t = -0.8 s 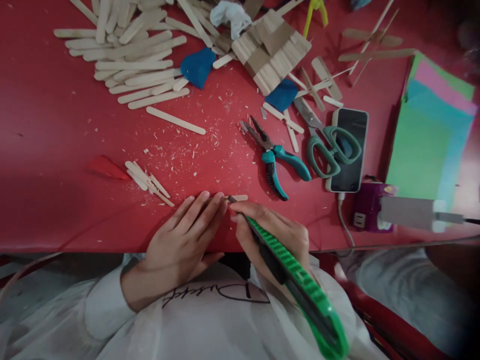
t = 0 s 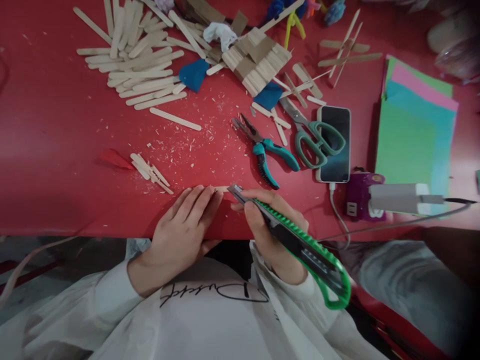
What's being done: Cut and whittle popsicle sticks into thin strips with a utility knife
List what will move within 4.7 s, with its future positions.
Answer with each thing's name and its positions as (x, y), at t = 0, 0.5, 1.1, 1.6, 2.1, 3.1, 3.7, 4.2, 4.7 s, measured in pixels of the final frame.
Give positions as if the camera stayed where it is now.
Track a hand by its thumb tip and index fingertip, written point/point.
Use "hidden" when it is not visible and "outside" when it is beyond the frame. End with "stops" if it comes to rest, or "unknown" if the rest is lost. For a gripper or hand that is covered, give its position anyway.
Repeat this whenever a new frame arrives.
green utility knife: (289, 238) (275, 236) (274, 240) (274, 235) (287, 222) (279, 235) (285, 237) (284, 235) (281, 228)
left hand: (217, 233)/(218, 194) (216, 232)/(217, 194) (217, 233)/(218, 196) (218, 232)/(219, 196) (217, 230)/(218, 194) (217, 232)/(219, 195) (217, 228)/(219, 195) (211, 226)/(216, 199) (216, 242)/(226, 197)
right hand: (245, 203)/(241, 196) (240, 203)/(233, 195) (235, 204)/(228, 195) (234, 199)/(225, 194) (251, 197)/(246, 191) (234, 200)/(225, 194) (247, 202)/(242, 198) (251, 202)/(247, 196) (246, 197)/(242, 188)

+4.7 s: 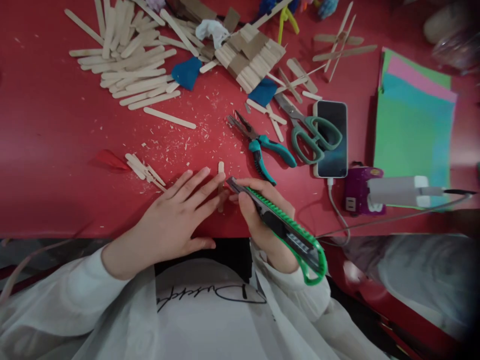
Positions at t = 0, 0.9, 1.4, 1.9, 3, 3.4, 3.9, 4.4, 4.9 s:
green utility knife: (277, 224) (273, 225) (272, 227) (278, 213) (291, 212) (244, 146) (239, 139) (251, 138) (258, 154)
wooden popsicle stick: (221, 186) (220, 187) (220, 187) (220, 186) (225, 148) (217, 38) (206, 46) (185, 67) (217, 124)
left hand: (214, 241)/(223, 195) (215, 239)/(225, 193) (215, 238)/(224, 194) (216, 237)/(223, 194) (217, 171)/(210, 172) (216, 59)/(205, 79) (208, 72)/(194, 79) (185, 90)/(165, 98) (227, 129)/(209, 142)
right hand: (242, 195)/(238, 185) (235, 194)/(231, 186) (232, 190)/(226, 186) (238, 188)/(234, 183) (252, 177)/(246, 168) (235, 136)/(220, 90) (234, 115)/(228, 87) (249, 103)/(248, 69) (256, 89)/(243, 111)

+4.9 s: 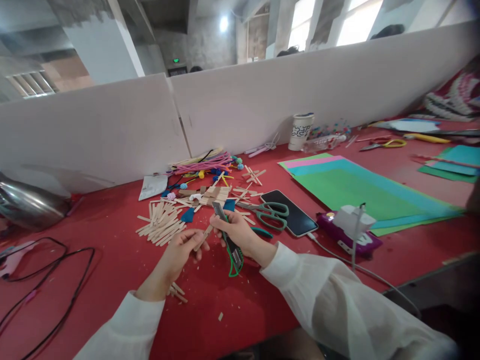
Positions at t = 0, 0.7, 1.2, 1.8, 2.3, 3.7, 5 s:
green utility knife: (228, 240) (224, 250) (224, 253) (223, 253) (226, 258) (230, 260) (229, 265)
wooden popsicle stick: (205, 234) (193, 228) (195, 229) (196, 229) (201, 230) (198, 232) (202, 234)
left hand: (208, 234)/(206, 245) (195, 230)/(195, 231) (196, 229)/(197, 231) (197, 230)/(199, 232) (200, 236)/(200, 233) (200, 235)/(200, 238) (202, 238)/(204, 240)
right hand: (208, 219)/(215, 224) (207, 223)/(212, 233) (206, 234)/(214, 241) (206, 241)/(212, 246) (208, 243)/(211, 248) (202, 237)/(204, 246) (208, 248)/(212, 252)

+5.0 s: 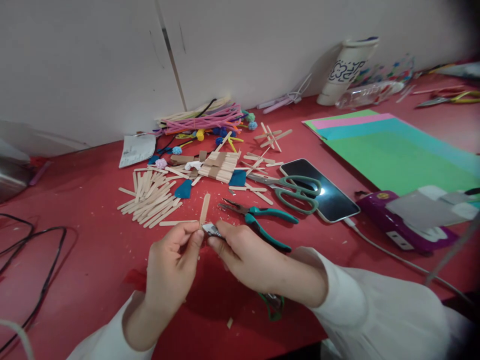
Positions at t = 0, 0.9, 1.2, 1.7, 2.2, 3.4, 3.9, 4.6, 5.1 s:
green utility knife: (244, 268) (250, 268) (234, 227) (232, 226) (233, 226) (239, 239) (238, 245) (240, 241) (236, 249)
wooden popsicle stick: (203, 222) (198, 215) (202, 217) (204, 218) (210, 217) (207, 219) (191, 221) (192, 213) (198, 213)
left hand: (202, 229)/(205, 230) (201, 220)/(202, 222) (206, 223)/(202, 227) (203, 228)/(202, 228) (208, 234)/(211, 229) (215, 230)/(209, 238) (190, 220)/(190, 227) (191, 218)/(196, 220) (196, 222)/(200, 225)
right hand: (211, 241)/(218, 249) (212, 221)/(209, 237) (213, 223)/(220, 225) (211, 226)/(216, 225) (215, 226)/(217, 230) (210, 223)/(214, 229) (209, 238)/(219, 239) (218, 218)/(227, 229) (213, 231)/(225, 242)

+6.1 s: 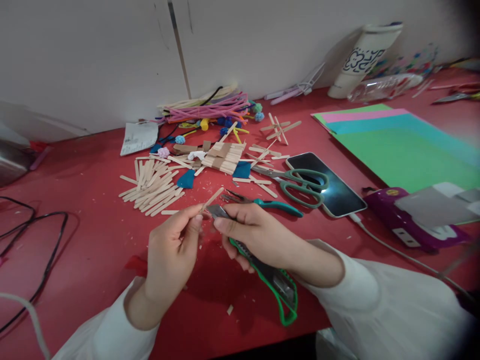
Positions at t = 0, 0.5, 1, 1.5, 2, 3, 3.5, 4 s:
green utility knife: (255, 260) (241, 242) (245, 249) (249, 256) (245, 249) (248, 251) (250, 253) (254, 259)
right hand: (214, 222)/(218, 235) (210, 223)/(222, 236) (211, 220)/(224, 236) (214, 223)/(221, 238) (213, 223)/(221, 236) (216, 222)/(227, 237) (216, 222)/(227, 237) (216, 225)/(221, 237)

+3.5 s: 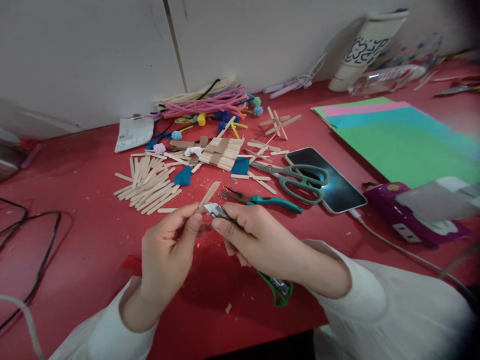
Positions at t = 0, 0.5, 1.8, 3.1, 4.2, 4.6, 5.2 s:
green utility knife: (248, 252) (253, 258) (246, 252) (250, 261) (249, 255) (253, 261) (245, 253)
right hand: (213, 220)/(225, 235) (213, 223)/(218, 236) (210, 219)/(223, 237) (207, 219)/(210, 236) (212, 221)/(220, 237) stops

